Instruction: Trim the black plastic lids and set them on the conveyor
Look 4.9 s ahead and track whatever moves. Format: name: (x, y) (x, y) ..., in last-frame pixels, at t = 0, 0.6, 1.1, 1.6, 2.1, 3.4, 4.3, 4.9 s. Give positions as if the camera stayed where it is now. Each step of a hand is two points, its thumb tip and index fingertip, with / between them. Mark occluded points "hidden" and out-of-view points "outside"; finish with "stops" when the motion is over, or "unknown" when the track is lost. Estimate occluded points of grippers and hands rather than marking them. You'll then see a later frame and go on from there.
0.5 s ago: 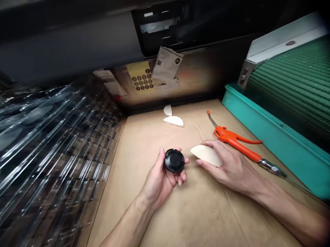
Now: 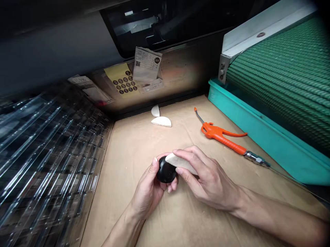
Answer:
round black plastic lid: (166, 169) (165, 168) (166, 171) (165, 169) (162, 167) (159, 169) (164, 174) (163, 176)
large white half-round pad: (181, 163) (175, 175) (177, 170) (178, 168) (182, 164) (175, 178) (172, 169) (168, 180)
left hand: (157, 157)/(174, 156) (157, 157)/(172, 156) (157, 157)/(174, 158) (155, 157)/(173, 157) (153, 155)/(171, 154) (149, 158)/(163, 154) (152, 157)/(172, 173) (151, 158)/(172, 167)
right hand: (183, 169)/(173, 154) (181, 182)/(163, 175) (182, 177)/(166, 171) (182, 174)/(166, 169) (189, 172)/(172, 166) (180, 183)/(165, 173) (177, 175)/(162, 161) (177, 184)/(160, 175)

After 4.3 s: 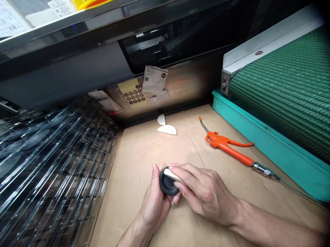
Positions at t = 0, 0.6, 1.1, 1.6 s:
large white half-round pad: (177, 177) (173, 188) (180, 177) (180, 177)
left hand: (158, 164)/(178, 181) (158, 166)/(178, 176) (161, 166)/(181, 171) (162, 166)/(180, 169)
right hand: (182, 183)/(168, 168) (182, 193)/(166, 182) (185, 182)/(172, 171) (185, 181)/(172, 172)

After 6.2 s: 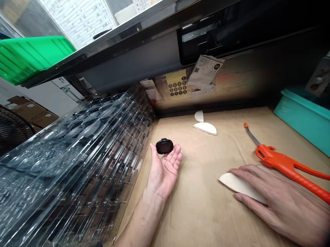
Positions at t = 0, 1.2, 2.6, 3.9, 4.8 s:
round black plastic lid: (164, 146) (168, 156) (204, 178) stops
large white half-round pad: (241, 187) (241, 187) (235, 182) (237, 181) (236, 187)
left hand: (154, 144)/(172, 145) (160, 145)/(177, 137) (199, 162)/(214, 166) stops
right hand: (237, 195)/(230, 176) (236, 194)/(230, 176) (236, 193)/(221, 172) (237, 194)/(221, 170) (237, 198)/(221, 173)

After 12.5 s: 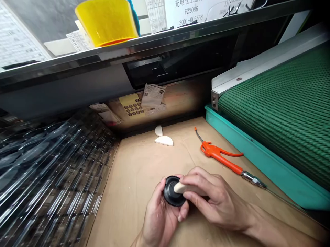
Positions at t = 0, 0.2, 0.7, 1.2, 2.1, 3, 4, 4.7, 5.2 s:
round black plastic lid: (174, 191) (176, 192) (178, 194) (179, 191) (176, 189) (173, 183) (168, 194) (168, 195) (173, 195)
large white half-round pad: (188, 188) (187, 188) (186, 195) (198, 176) (202, 191) (198, 184) (189, 195) (188, 206) (192, 186)
left hand: (167, 178)/(183, 180) (169, 178)/(185, 183) (171, 180)/(188, 185) (170, 179)/(187, 183) (167, 179)/(185, 175) (176, 186)/(163, 169) (156, 177)/(174, 181) (150, 179)/(172, 182) (164, 179)/(178, 181)
right hand: (191, 194)/(180, 184) (192, 194)/(180, 186) (191, 199)/(179, 193) (198, 179)/(192, 169) (198, 193)/(190, 182) (193, 185)/(187, 176) (187, 200)/(178, 193) (186, 208)/(177, 203) (189, 187)/(180, 180)

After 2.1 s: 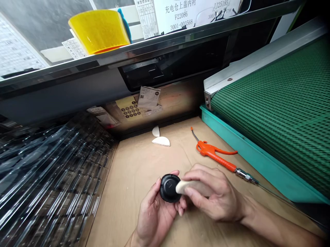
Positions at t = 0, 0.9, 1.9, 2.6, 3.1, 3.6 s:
round black plastic lid: (171, 188) (168, 182) (164, 193) (163, 193) (168, 194) (164, 194)
large white half-round pad: (193, 188) (190, 182) (183, 193) (181, 203) (185, 184) (183, 195)
left hand: (162, 179)/(179, 174) (170, 184)/(159, 169) (151, 177)/(169, 181) (146, 179)/(168, 181) (160, 178)/(173, 180) (151, 182)/(167, 178)
right hand: (190, 190)/(182, 180) (186, 183)/(181, 175) (180, 198)/(172, 191) (180, 205)/(171, 200) (183, 185)/(174, 179) (181, 197)/(171, 192)

